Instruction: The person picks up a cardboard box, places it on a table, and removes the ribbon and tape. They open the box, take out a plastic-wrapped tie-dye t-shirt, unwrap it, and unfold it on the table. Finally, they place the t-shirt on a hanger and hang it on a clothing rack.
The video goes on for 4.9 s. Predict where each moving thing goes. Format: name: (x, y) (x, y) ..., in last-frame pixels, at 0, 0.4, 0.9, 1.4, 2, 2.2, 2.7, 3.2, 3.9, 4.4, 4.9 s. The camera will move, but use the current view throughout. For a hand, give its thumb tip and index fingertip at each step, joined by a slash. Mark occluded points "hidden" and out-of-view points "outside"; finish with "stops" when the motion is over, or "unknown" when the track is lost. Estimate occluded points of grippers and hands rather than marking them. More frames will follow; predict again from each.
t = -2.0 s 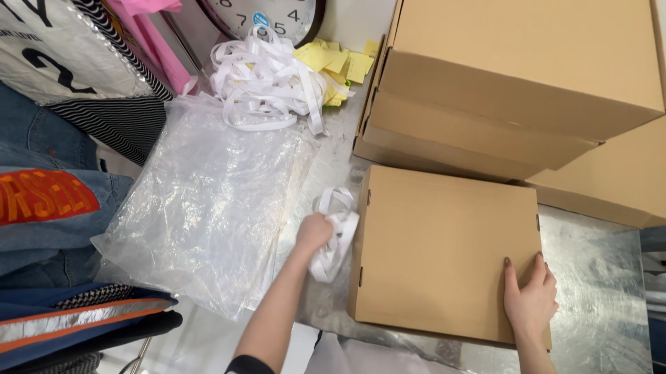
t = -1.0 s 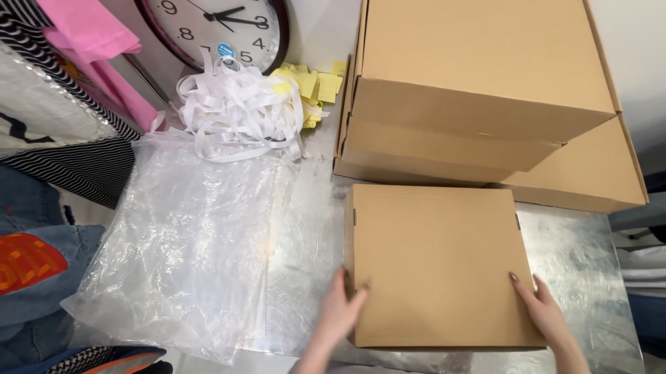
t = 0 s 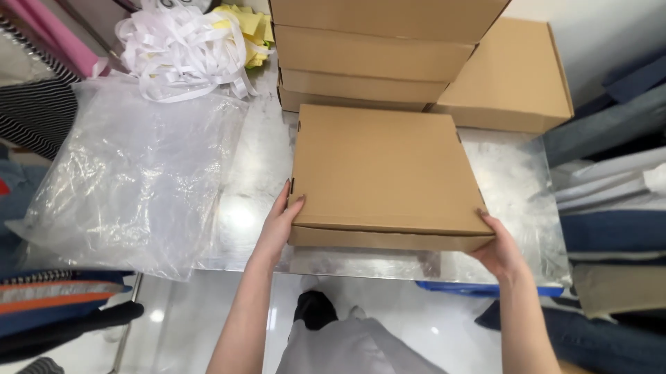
brown cardboard box: (385, 173) (395, 195) (396, 200) (454, 186) (364, 207) (362, 203) (357, 188) (362, 184) (360, 178) (359, 186) (368, 190)
left hand: (305, 196)/(289, 182) (321, 230)/(297, 219) (330, 247)/(300, 233) (349, 259)/(347, 257) (223, 220)/(269, 212) (273, 239)/(261, 229) (281, 218)/(271, 208) (291, 222)/(272, 206) (282, 209)/(270, 208) (276, 232)/(269, 246) (276, 233)/(268, 250)
right hand: (483, 211)/(468, 214) (506, 226)/(495, 216) (490, 231)/(484, 236) (561, 228)/(606, 233) (314, 290)/(302, 265) (303, 293)/(273, 272) (453, 224)/(486, 204) (425, 226)/(451, 220) (421, 224)/(446, 220) (426, 236)/(438, 242) (488, 237)/(471, 248)

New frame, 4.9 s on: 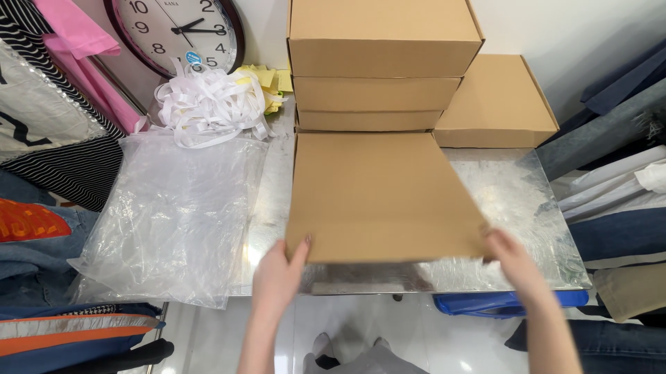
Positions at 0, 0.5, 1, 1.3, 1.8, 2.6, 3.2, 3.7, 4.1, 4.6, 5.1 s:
brown cardboard box: (380, 199) (373, 147) (372, 153) (375, 160) stops
tie-dye t-shirt in clear plastic bag: hidden (389, 179) (389, 179) (389, 179) (389, 179) (384, 202) (354, 206) (176, 207) (179, 219) (182, 222) (192, 226)
left hand: (306, 238)/(299, 256) (301, 188)/(268, 178) (283, 254)/(287, 248) (288, 265)/(288, 264) (312, 225)/(311, 214) (362, 227)/(351, 226) (337, 230)/(335, 229) (197, 232)/(194, 236) (206, 247)/(198, 252) (229, 231)/(192, 224) (290, 91)/(273, 99)
right hand: (489, 228)/(477, 242) (448, 113)/(494, 102) (474, 107)/(476, 130) (479, 94)/(482, 113) (433, 169)/(447, 144) (397, 208)/(414, 213) (400, 213)/(399, 207) (224, 187)/(219, 171) (217, 194)/(208, 171) (238, 198)/(230, 176) (454, 80)/(485, 71)

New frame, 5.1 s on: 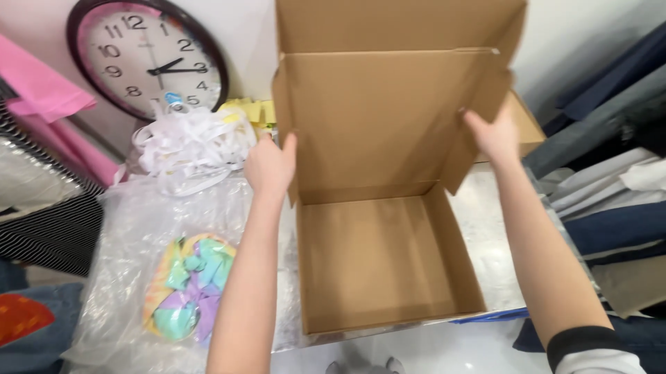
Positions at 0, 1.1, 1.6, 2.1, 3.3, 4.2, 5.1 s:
brown cardboard box: (380, 192) (390, 233) (380, 235) (382, 230) (398, 211) (392, 211) (391, 210)
left hand: (295, 137)/(276, 145) (341, 302)/(304, 260) (311, 356)/(329, 306) (325, 339)/(334, 305) (298, 216)/(301, 230) (300, 208)/(297, 234) (294, 197)/(292, 221)
right hand: (460, 111)/(488, 100) (505, 269)/(519, 237) (505, 303)/(480, 269) (517, 291)/(490, 269) (567, 182)/(558, 151) (569, 180)/(554, 169) (573, 174)/(548, 163)

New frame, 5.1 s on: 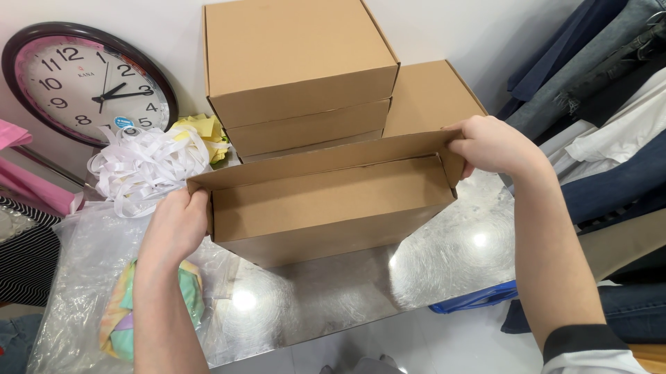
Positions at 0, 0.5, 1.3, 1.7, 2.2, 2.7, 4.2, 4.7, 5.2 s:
brown cardboard box: (331, 203) (335, 201) (351, 216) (339, 246) (338, 241) (332, 241) (383, 208) (323, 106) (287, 30)
left hand: (200, 199)/(207, 222) (225, 206)/(216, 180) (234, 242)/(218, 213) (260, 317)/(236, 286) (326, 278)/(308, 256) (275, 290)/(248, 274) (225, 332)/(207, 280) (121, 183)/(103, 148) (160, 55)/(153, 45)
right hand: (455, 148)/(441, 140) (443, 172)/(424, 141) (439, 202)/(466, 156) (432, 273)/(450, 220) (334, 272)/(338, 243) (393, 248)/(421, 220) (525, 236)/(511, 214) (477, 115)/(466, 111) (393, 33)/(421, 13)

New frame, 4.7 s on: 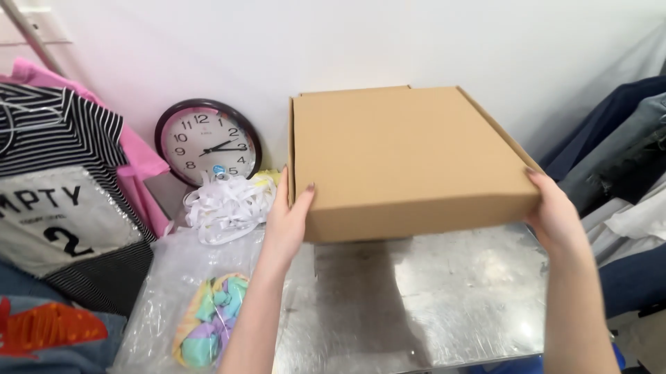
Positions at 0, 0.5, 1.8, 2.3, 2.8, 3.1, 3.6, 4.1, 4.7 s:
brown cardboard box: (406, 161) (373, 111) (329, 129) (329, 129) (329, 129) (329, 129) hidden hidden hidden
tie-dye t-shirt in clear plastic bag: (213, 320) (213, 320) (213, 320) (227, 317) (232, 316) (287, 291) (329, 282) (330, 276) (335, 267)
left hand: (309, 186)/(285, 169) (304, 120)/(296, 115) (275, 171)/(260, 169) (223, 340)/(186, 355) (219, 343)/(194, 353) (265, 315)/(244, 309) (312, 301)/(293, 286) (345, 316)/(329, 278) (317, 272)/(316, 270)
right hand: (531, 172)/(520, 171) (457, 117)/(478, 105) unknown

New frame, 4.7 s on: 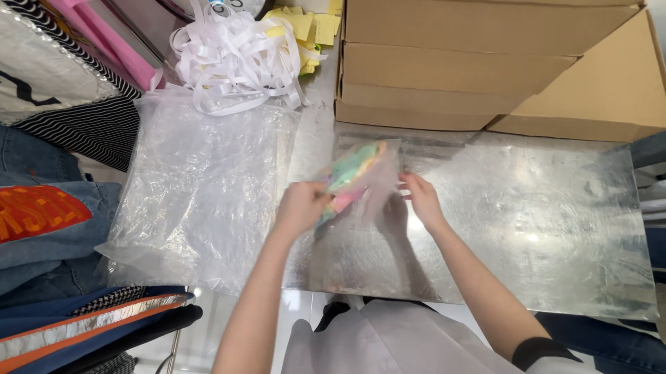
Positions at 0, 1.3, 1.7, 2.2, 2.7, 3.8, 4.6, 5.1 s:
tie-dye t-shirt in clear plastic bag: (356, 182) (347, 211) (346, 199) (356, 198) (363, 196) (358, 197) (353, 199) (351, 201)
left hand: (331, 201)/(331, 196) (384, 246)/(371, 205) (375, 239)/(368, 197) (394, 211)/(387, 184) (396, 210)/(389, 186) (394, 206)/(388, 183) (430, 181)/(417, 187) (434, 187)/(426, 193)
right hand: (406, 175)/(396, 177) (435, 192)/(432, 201) (435, 203)/(445, 192) (438, 202)/(451, 179) (438, 199)/(454, 177) (432, 197)/(437, 189) (425, 207)/(423, 206) (406, 204)/(397, 201)

